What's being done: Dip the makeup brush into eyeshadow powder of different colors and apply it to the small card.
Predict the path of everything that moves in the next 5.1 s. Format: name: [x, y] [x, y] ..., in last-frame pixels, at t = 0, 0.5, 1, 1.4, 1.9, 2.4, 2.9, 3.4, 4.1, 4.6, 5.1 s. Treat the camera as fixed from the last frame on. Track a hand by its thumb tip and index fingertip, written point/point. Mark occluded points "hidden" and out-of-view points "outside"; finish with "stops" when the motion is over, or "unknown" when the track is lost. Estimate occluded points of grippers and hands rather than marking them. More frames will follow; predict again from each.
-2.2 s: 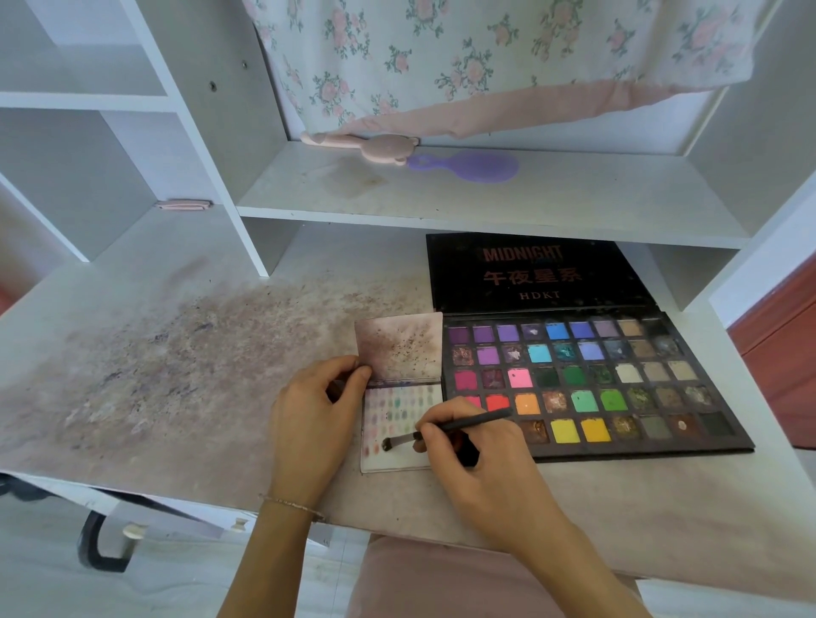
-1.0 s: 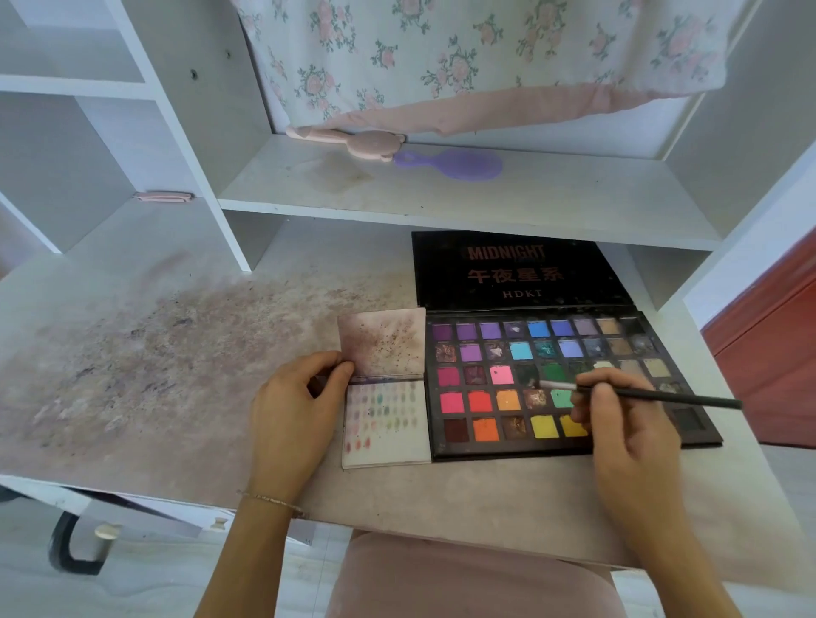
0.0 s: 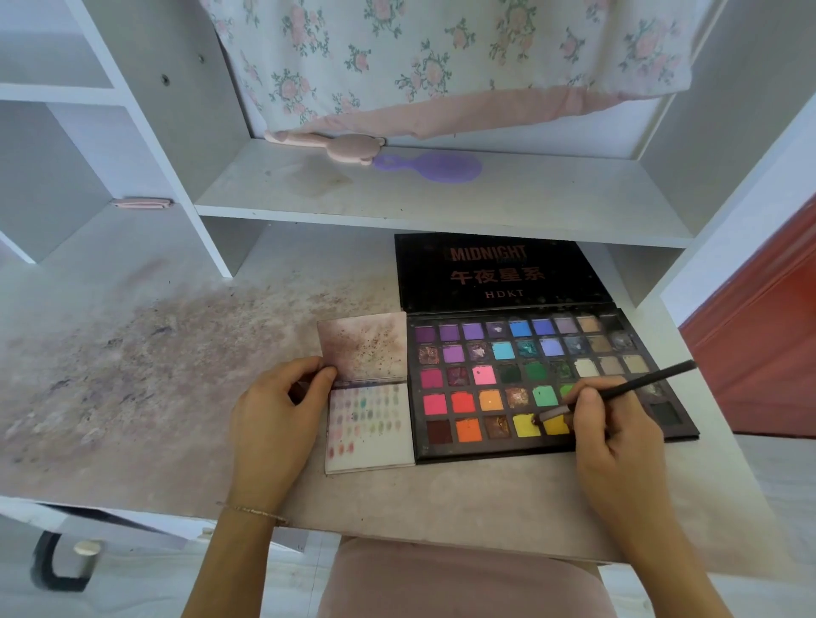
black makeup brush: [615, 391] [459, 411] [417, 418] [414, 421] [414, 419] [452, 400] [583, 395] [642, 398] [639, 399] [466, 415] [425, 417]
right hand: [576, 392]/[561, 405] [423, 410]/[411, 419] [386, 424]/[373, 434] [385, 428]/[373, 440] [385, 425]/[372, 435] [422, 397]/[402, 403] [539, 384]/[529, 374] [602, 398]/[586, 408] [587, 396]/[582, 408] [427, 419]/[411, 423] [392, 429]/[381, 429]

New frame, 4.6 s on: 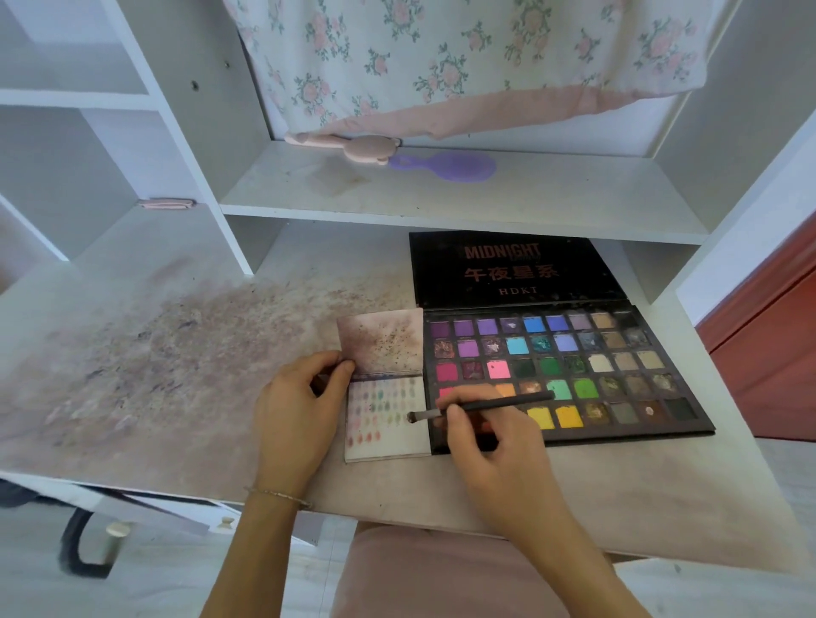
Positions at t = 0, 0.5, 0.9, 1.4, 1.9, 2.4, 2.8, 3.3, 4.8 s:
black makeup brush: [482, 405] [441, 408] [439, 408] [436, 410] [473, 396] [612, 407] [706, 393] [676, 392] [453, 406]
right hand: [443, 410]/[429, 413] [409, 418]/[399, 418] [409, 418]/[395, 415] [408, 416]/[398, 418] [437, 394]/[421, 395] [560, 393]/[547, 390] [657, 385]/[643, 395] [625, 389]/[619, 404] [421, 414]/[414, 418]

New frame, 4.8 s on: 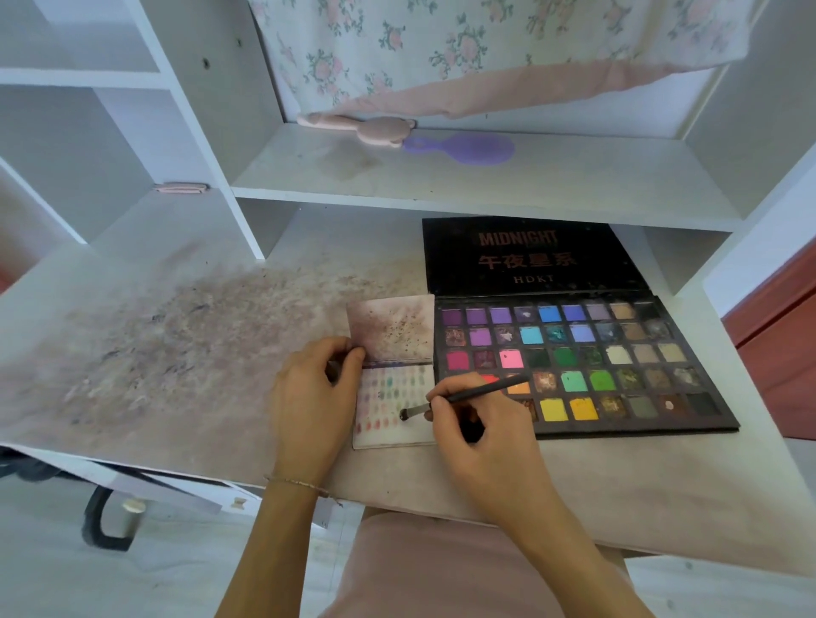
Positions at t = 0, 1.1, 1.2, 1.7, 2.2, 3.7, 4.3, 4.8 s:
black makeup brush: [464, 395] [460, 397] [460, 395] [463, 396] [565, 383] [734, 395] [487, 395] [473, 401]
right hand: [430, 402]/[424, 405] [425, 404]/[421, 406] [425, 402]/[419, 403] [427, 403]/[422, 409] [521, 373]/[494, 369] [665, 383]/[661, 393] [446, 396]/[446, 402] [434, 407]/[434, 412]

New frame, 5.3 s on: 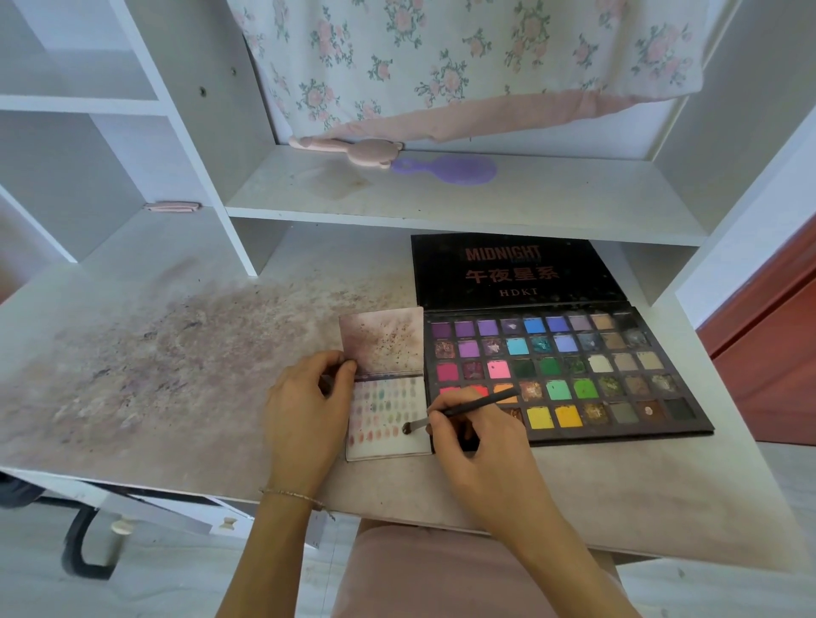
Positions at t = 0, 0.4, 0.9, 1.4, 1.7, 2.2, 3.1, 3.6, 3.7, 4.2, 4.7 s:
black makeup brush: [462, 409] [462, 411] [511, 401] [759, 414] [751, 414] [750, 414] [474, 406] [468, 407] [468, 405] [466, 407] [520, 401]
right hand: [424, 413]/[424, 421] [425, 415]/[427, 422] [468, 398]/[460, 400] [704, 396]/[691, 391] [703, 397]/[691, 399] [700, 399]/[688, 403] [439, 407]/[428, 417] [435, 416]/[427, 426] [434, 414]/[425, 423] [431, 411]/[424, 419] [481, 399]/[467, 407]

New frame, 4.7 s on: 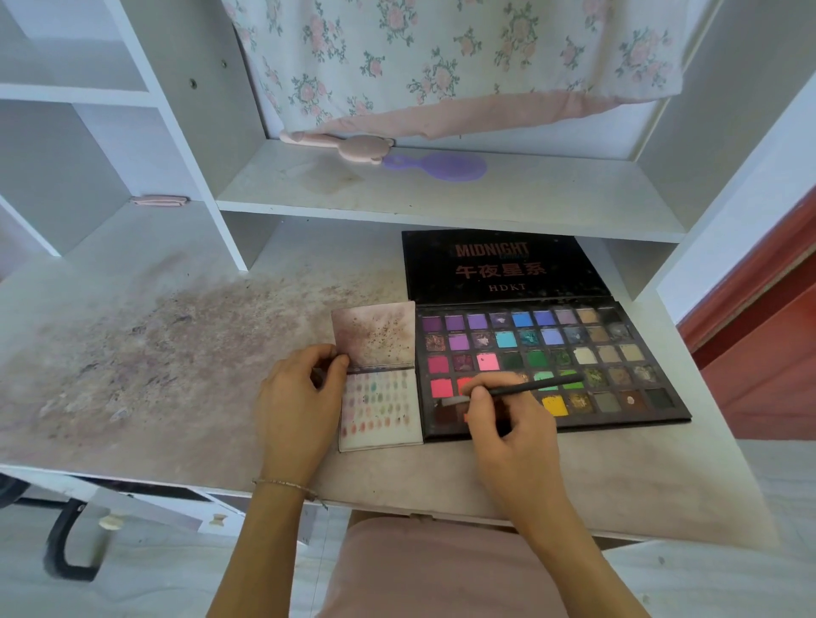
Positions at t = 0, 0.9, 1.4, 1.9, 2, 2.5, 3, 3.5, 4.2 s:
black makeup brush: [509, 390] [770, 412] [762, 410] [674, 397] [620, 393] [478, 391] [468, 393] [478, 390] [525, 369]
small folding swatch card: [379, 371] [382, 373] [383, 373] [383, 372] [381, 372] [378, 371] [378, 371] [378, 371] [394, 412]
left hand: [341, 353]/[343, 353] [339, 354]/[340, 350] [341, 354]/[340, 351] [340, 354]/[340, 352] [341, 353]/[342, 353] [341, 352]/[343, 353] [340, 352]/[342, 352] [341, 352]/[343, 352] [391, 393]/[392, 396]
right hand: [472, 389]/[458, 396] [719, 394]/[703, 390] [711, 393]/[695, 389] [615, 383]/[605, 384] [567, 384]/[557, 389] [442, 395]/[435, 408] [435, 397]/[429, 412] [439, 390]/[430, 398] [490, 366]/[471, 380]

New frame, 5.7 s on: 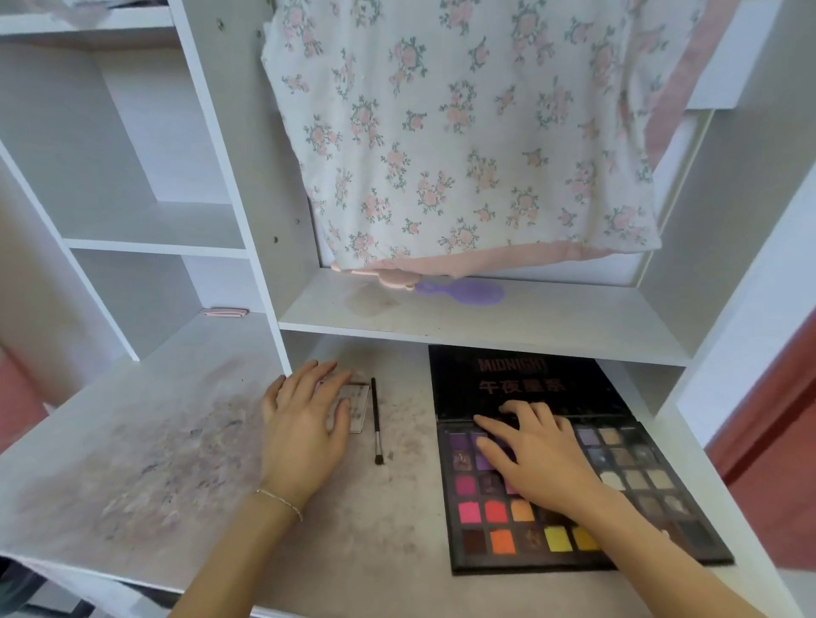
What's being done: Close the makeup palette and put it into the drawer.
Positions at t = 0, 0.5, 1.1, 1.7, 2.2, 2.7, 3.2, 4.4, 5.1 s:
small folding swatch card: [344, 405] [339, 388] stops
black eyeshadow palette: [548, 449] [521, 510] [521, 513] [516, 544] [522, 475] [527, 533] [523, 494] [524, 502] [524, 502]
left hand: [343, 397]/[350, 381] [432, 450]/[434, 418] [442, 448]/[426, 411] [424, 422]/[408, 382] [405, 348]/[418, 367] [403, 564]/[417, 538] [408, 541]/[408, 507] [388, 613]/[393, 574] outside
right hand: [479, 435]/[474, 405] [484, 464]/[479, 421] [595, 410]/[601, 401] [633, 442]/[644, 431] [638, 374]/[645, 371] [657, 593]/[636, 543] [613, 553]/[608, 499] outside outside

